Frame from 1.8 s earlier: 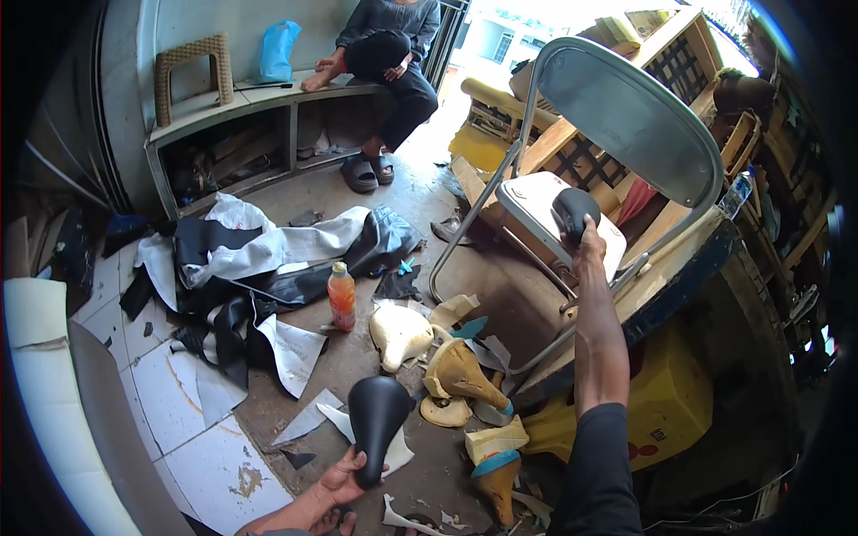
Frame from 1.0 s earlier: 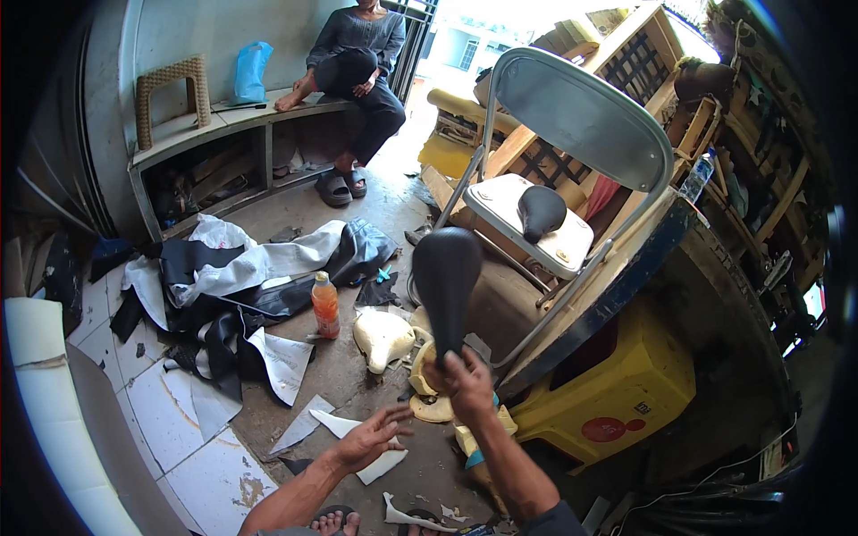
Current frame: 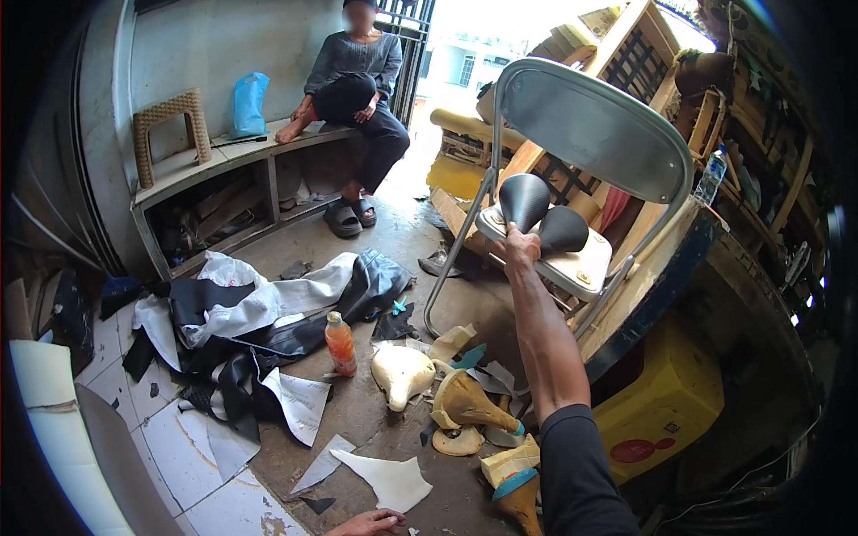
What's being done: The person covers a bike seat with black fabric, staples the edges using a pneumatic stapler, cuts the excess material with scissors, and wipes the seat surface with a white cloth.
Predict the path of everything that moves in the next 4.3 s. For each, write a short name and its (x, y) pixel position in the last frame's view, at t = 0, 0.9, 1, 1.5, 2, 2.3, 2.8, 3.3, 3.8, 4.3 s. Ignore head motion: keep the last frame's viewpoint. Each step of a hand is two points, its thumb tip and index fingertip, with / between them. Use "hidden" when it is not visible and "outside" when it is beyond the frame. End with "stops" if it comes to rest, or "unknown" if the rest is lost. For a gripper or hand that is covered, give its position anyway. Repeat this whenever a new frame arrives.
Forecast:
small white foam scrap: outside outside outside outside outside outside (420, 530) (524, 460) (519, 451) (519, 451)
left hand: (395, 518)/(402, 516) (400, 467)/(410, 454) (391, 468)/(405, 459) (388, 464)/(407, 473) (298, 437)/(324, 458) (320, 457)/(339, 465) (374, 485)/(384, 494) (374, 489)/(377, 496) (417, 499)/(418, 495) (397, 498)/(400, 498)
right hand: (509, 220)/(509, 236) (429, 505)/(407, 470) (416, 514)/(393, 477) (406, 534)/(385, 490) outside outside/(441, 518) outside/(446, 531) (502, 491)/(505, 490) (426, 520)/(412, 513) (423, 501)/(410, 505)

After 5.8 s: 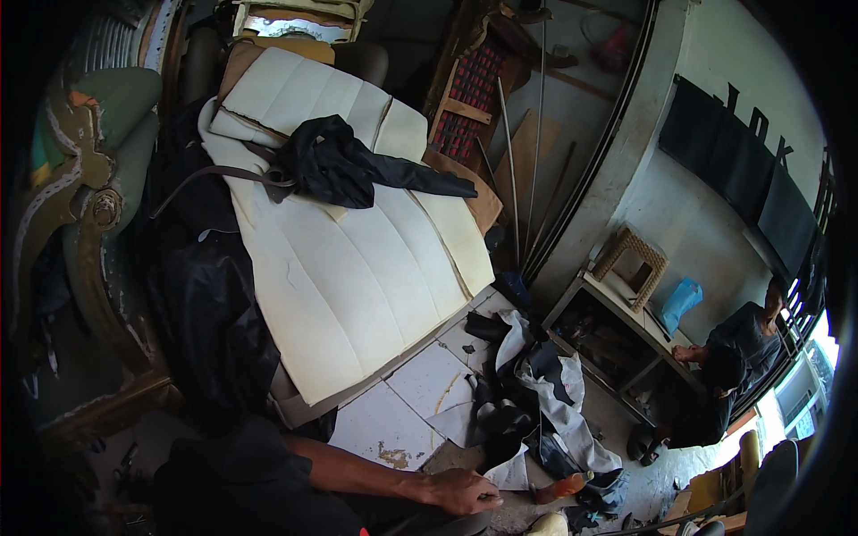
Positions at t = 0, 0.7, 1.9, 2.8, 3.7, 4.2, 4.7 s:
left hand: (498, 505)/(496, 499) (490, 515)/(494, 510) outside outside outside outside outside

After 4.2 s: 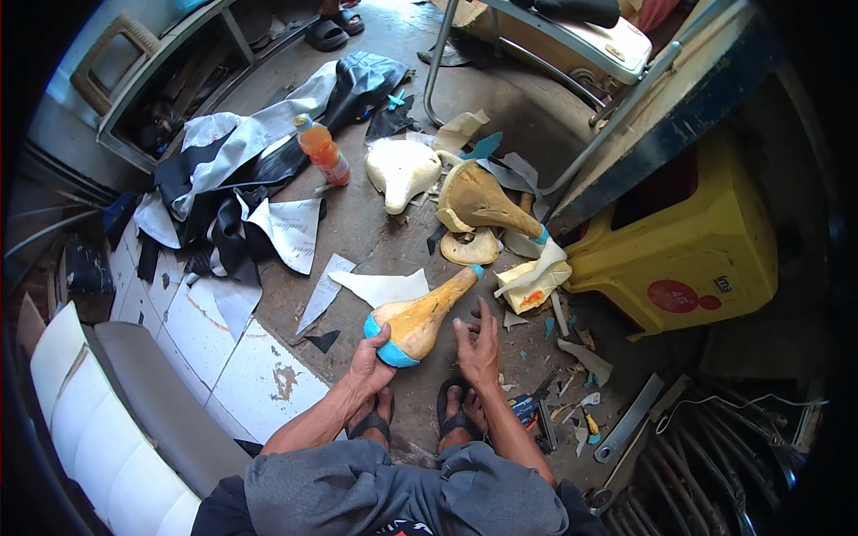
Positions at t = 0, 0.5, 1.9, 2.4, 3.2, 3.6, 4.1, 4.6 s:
orange foam bike seat with blue ends: (416, 322) (434, 348) (549, 362) stops
brown foam bike seat with blue nose: (480, 201) (480, 201) (483, 201) (478, 241) (412, 330) (412, 333) (353, 286) (362, 303)
left hand: (388, 324)/(404, 316) (399, 337)/(419, 331) (456, 224)/(449, 217) (439, 255)/(442, 242) (364, 268)/(389, 276) (364, 280)/(399, 282) (294, 278)/(317, 262) (300, 294)/(326, 282)
right hand: (457, 322)/(483, 299) (531, 276)/(502, 294) (603, 355)/(622, 361) (551, 288)/(563, 277) (487, 288)/(465, 290) (481, 294)/(458, 292) (419, 348)/(430, 322) (420, 342)/(437, 324)

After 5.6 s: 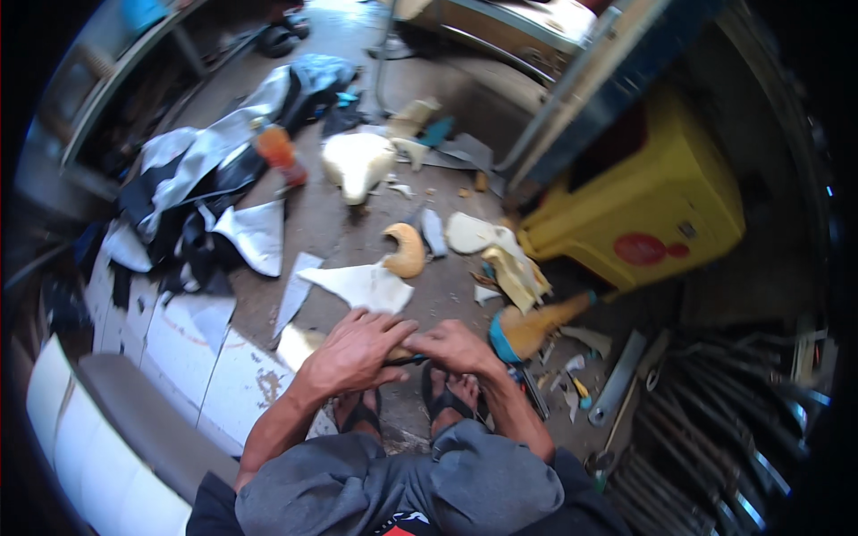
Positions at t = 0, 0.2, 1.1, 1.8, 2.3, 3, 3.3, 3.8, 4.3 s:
brown foam bike seat with blue nose: (351, 354) (373, 366) (390, 363) (383, 369) (379, 370) (368, 362) (370, 367) (447, 250) (424, 172)
blue pneumatic stapler: (510, 387) (510, 387) (517, 395) (562, 425) (562, 425) (562, 425) hidden hidden hidden
orange-handled scissors: hidden hidden (495, 379) (507, 381) (510, 393) (512, 391) (512, 391) (512, 391) hidden
left hand: (405, 373)/(410, 327) (415, 387)/(420, 342) (386, 322)/(385, 324) (383, 314)/(376, 295) (382, 319)/(378, 296) (337, 281)/(348, 281) (346, 277)/(352, 278) (313, 269)/(293, 269) (272, 249)/(257, 248)
right hand: (409, 338)/(424, 353) (403, 352)/(419, 357) (514, 425)/(531, 399) (505, 389)/(526, 383) (499, 396)/(521, 380) (417, 367)/(413, 345) (419, 365)/(416, 346) (481, 243)/(487, 238) (430, 228)/(437, 200)

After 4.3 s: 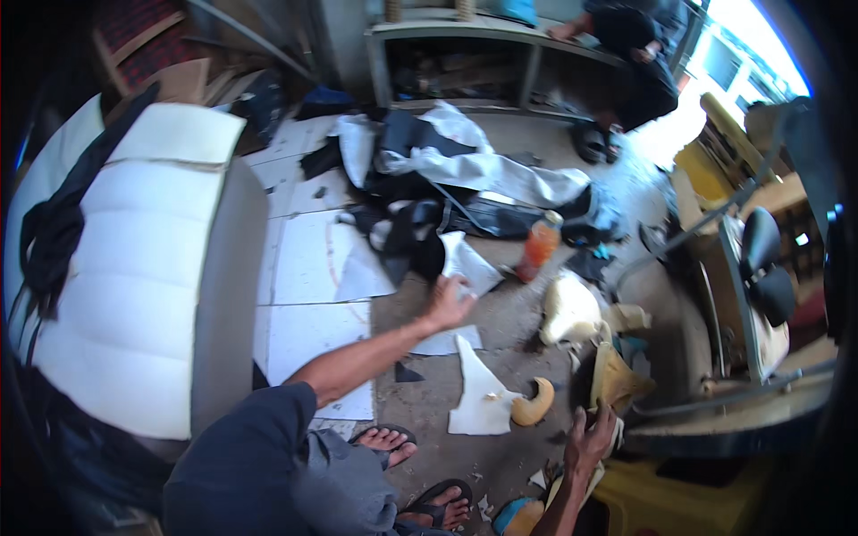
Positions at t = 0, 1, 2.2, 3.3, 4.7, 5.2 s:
brown foam bike seat with blue nose: (617, 382) (618, 334) stops
large white ribbed foam sheet: (134, 275) (54, 134) hidden hidden hidden hidden
smaller white ribbed foam sheet: (56, 161) (56, 161) (56, 161) (56, 161) (56, 161) (48, 200)
brown fabric sheet: (174, 80) (105, 34) (188, 138) stops
right hand: (574, 413)/(596, 400) (538, 460)/(539, 451) outside (165, 6)/(169, 12) (174, 85)/(183, 91) (98, 136)/(98, 130)

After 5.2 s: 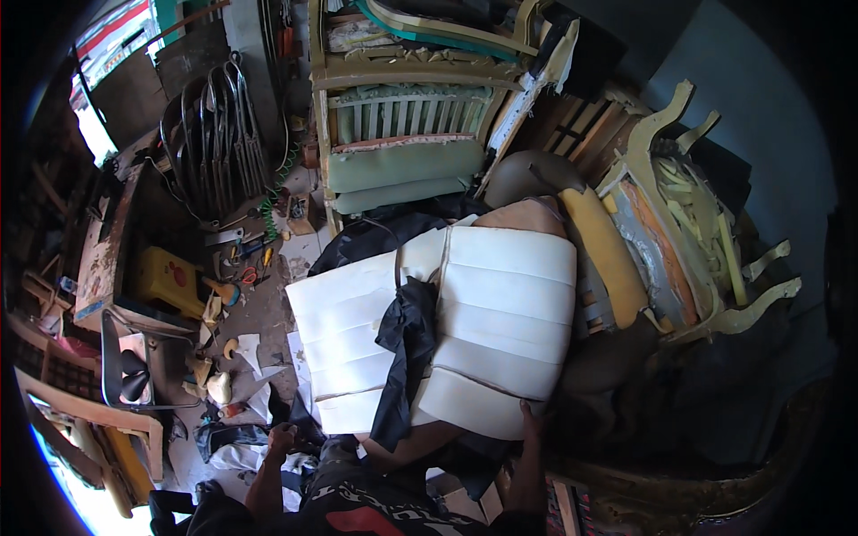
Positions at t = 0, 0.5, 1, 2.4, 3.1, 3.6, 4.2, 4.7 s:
large white ribbed foam sheet: (343, 335) (343, 335) (343, 335) (343, 335) (406, 359) (570, 335) (559, 307) (566, 309)
smaller white ribbed foam sheet: (499, 328) (445, 316) (338, 330) (307, 374) (314, 396) (298, 363) (217, 390) (352, 277)
white foam offcut with notches: hidden hidden (474, 279) (613, 190) (473, 308) (511, 233) (538, 175) (538, 175)
brown fabric sheet: (418, 444) (418, 444) (418, 444) (418, 444) (417, 435) (482, 425) (576, 399) (527, 387)
left hand: (295, 426)/(297, 427) (378, 406)/(355, 357) (306, 372)/(297, 367) (284, 421)/(283, 416) (292, 433)/(293, 431) (269, 398)/(258, 390) (201, 433)/(190, 428) (389, 353)/(394, 334)
right hand: (526, 403)/(554, 406) (350, 422)/(357, 396) (459, 386)/(480, 372) (642, 232)/(643, 218) (460, 391)/(474, 380) (654, 212)/(666, 201) (617, 279)/(626, 271) (594, 329)/(625, 320)

